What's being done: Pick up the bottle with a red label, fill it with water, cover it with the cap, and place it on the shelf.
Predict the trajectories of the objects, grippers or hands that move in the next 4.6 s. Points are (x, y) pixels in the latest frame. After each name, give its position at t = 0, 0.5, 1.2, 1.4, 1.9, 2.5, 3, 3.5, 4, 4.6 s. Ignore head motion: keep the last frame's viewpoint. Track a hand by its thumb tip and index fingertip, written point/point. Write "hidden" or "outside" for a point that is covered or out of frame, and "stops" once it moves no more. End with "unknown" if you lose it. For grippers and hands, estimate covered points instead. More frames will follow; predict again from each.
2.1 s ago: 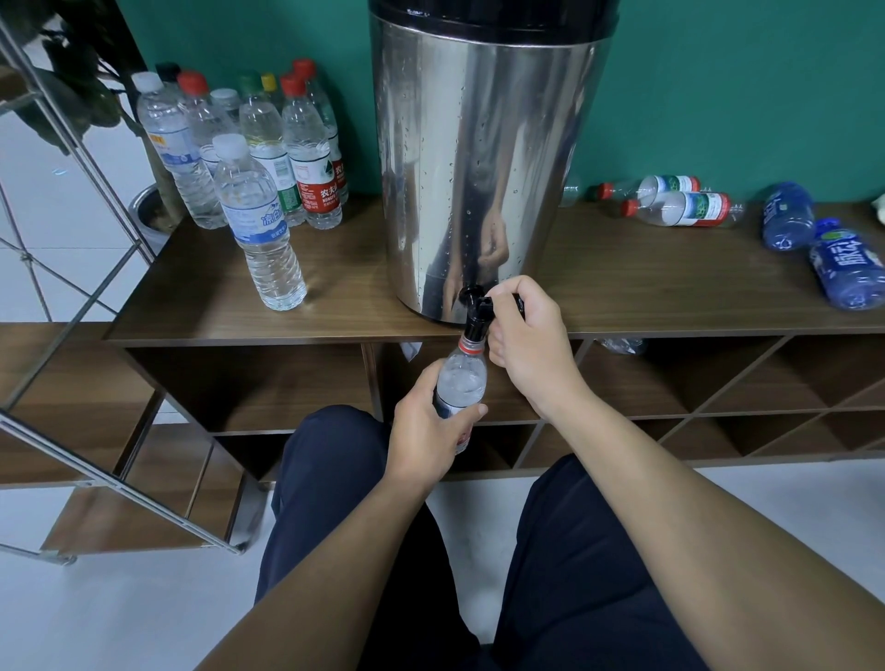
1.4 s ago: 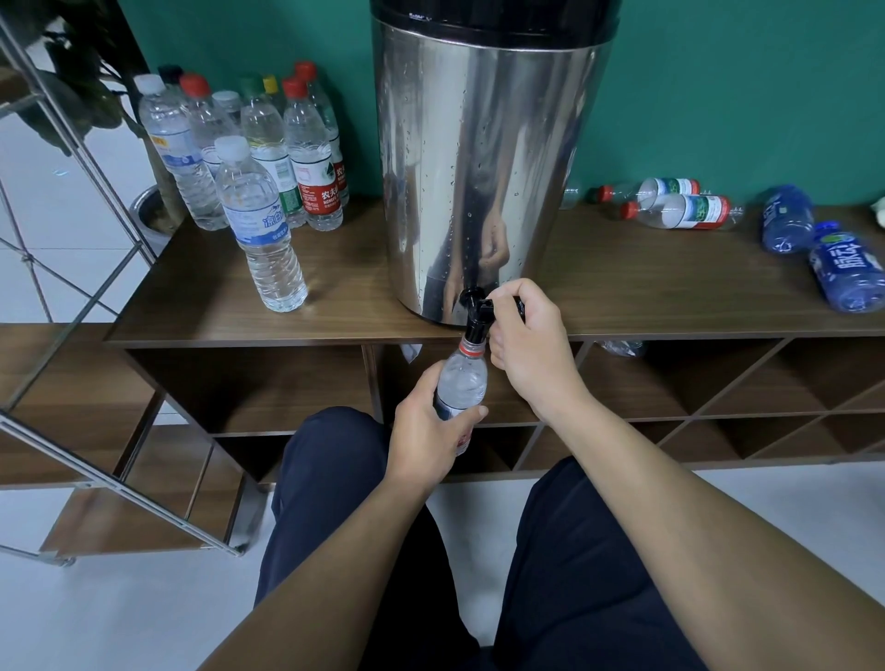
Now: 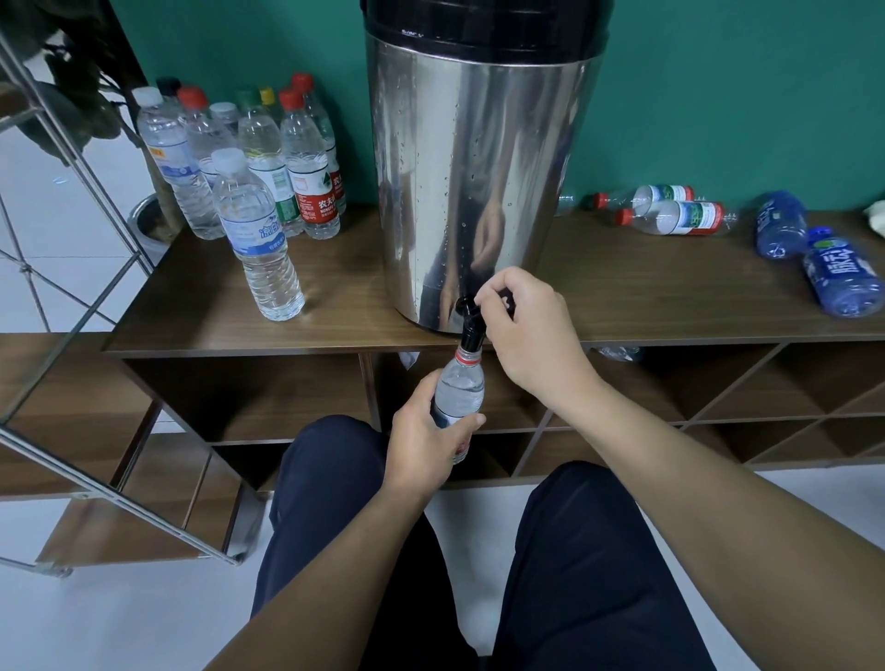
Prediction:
clear bottle with red label: (458, 396) (462, 401) (490, 397) (493, 398) (499, 398) (468, 402) (394, 349) (316, 303) (306, 252) (316, 258)
red bottle cap: hidden hidden (547, 319) (548, 321) (544, 316) (492, 334) (394, 261) (313, 220) (298, 171) (312, 178)
left hand: (481, 417)/(462, 370) (484, 419)/(461, 379) (509, 419)/(487, 377) (512, 422)/(492, 378) (516, 424)/(498, 375) (489, 422)/(473, 358) (422, 371)/(401, 307) (354, 317)/(322, 259) (352, 260)/(313, 223) (277, 286)/(242, 263)
right hand: (489, 291)/(480, 303) (527, 288)/(511, 318) (545, 324)/(544, 300) (542, 327)/(538, 309) (539, 322)/(534, 317) (497, 333)/(467, 320) (384, 273)/(367, 214) (312, 237)/(297, 218) (268, 175)/(324, 192) (302, 287)/(335, 253)

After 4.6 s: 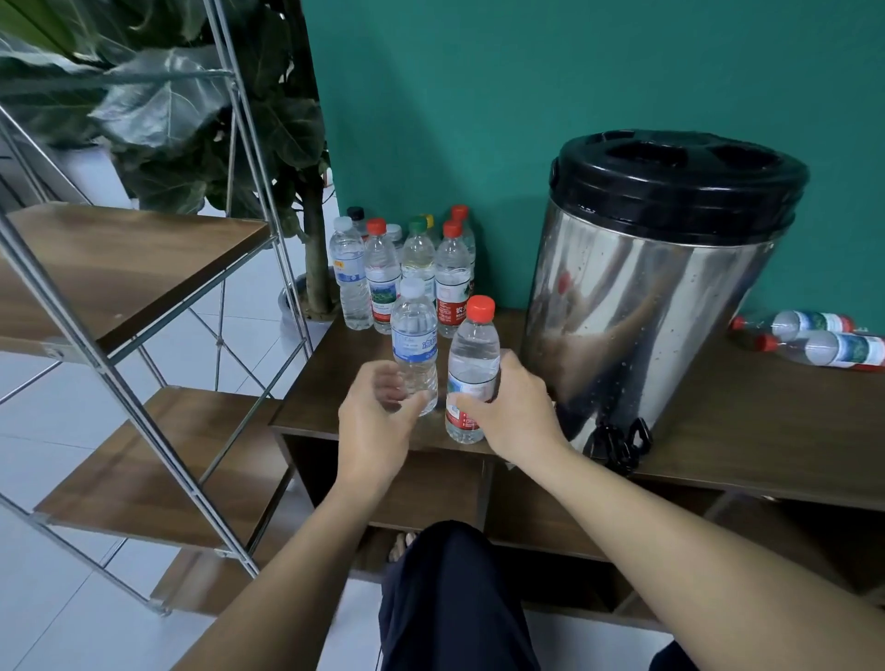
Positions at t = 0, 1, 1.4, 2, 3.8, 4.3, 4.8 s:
clear bottle with red label: (472, 375) (382, 306) (375, 297) stops
red bottle cap: (480, 307) (382, 248) (371, 241) stops
white-capped bottle with blue label: (415, 346) (341, 300) (336, 291) stops
clear bottle with red label: (694, 321) (694, 321) (694, 321) (694, 321) (694, 321) (755, 314) (864, 303)
red bottle cap: hidden hidden hidden hidden (617, 306) (700, 280) (859, 228)
left hand: (430, 393)/(404, 369) (362, 332)/(343, 317) (354, 323)/(331, 313) (332, 344)/(320, 327) unknown
right hand: (451, 397)/(482, 367) (364, 333)/(388, 322) (359, 323)/(386, 317) (376, 338)/(390, 331) (698, 337)/(727, 307) unknown

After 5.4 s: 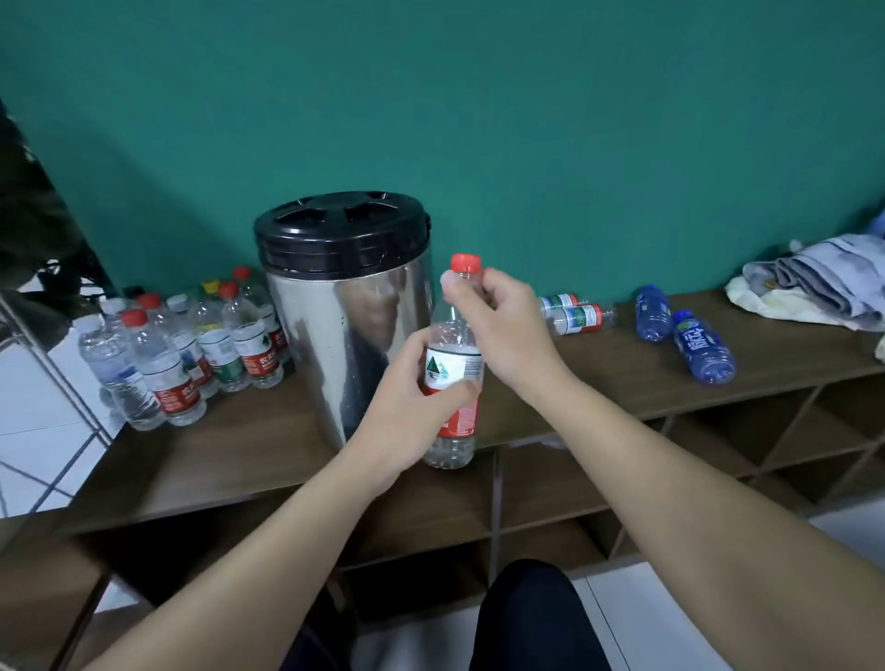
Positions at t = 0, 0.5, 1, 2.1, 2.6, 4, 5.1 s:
clear bottle with red label: (452, 374) (376, 427) (346, 496) (397, 543) (377, 541) (371, 531) (372, 531)
red bottle cap: (466, 264) (388, 322) (385, 368) (448, 428) hidden hidden hidden
black dispenser tap lever: hidden hidden hidden hidden (373, 417) (393, 439) (394, 441)
left hand: (477, 379)/(459, 332) (421, 415)/(387, 379) (393, 479)/(412, 435) (418, 566)/(411, 511) (408, 558)/(390, 516) (404, 537)/(385, 489) (403, 537)/(387, 498)
right hand: (449, 278)/(459, 314) (377, 290)/(418, 335) (393, 354)/(372, 356) (451, 434)/(450, 418) (379, 391)/(373, 416) (389, 430)/(382, 445) (389, 428)/(382, 444)

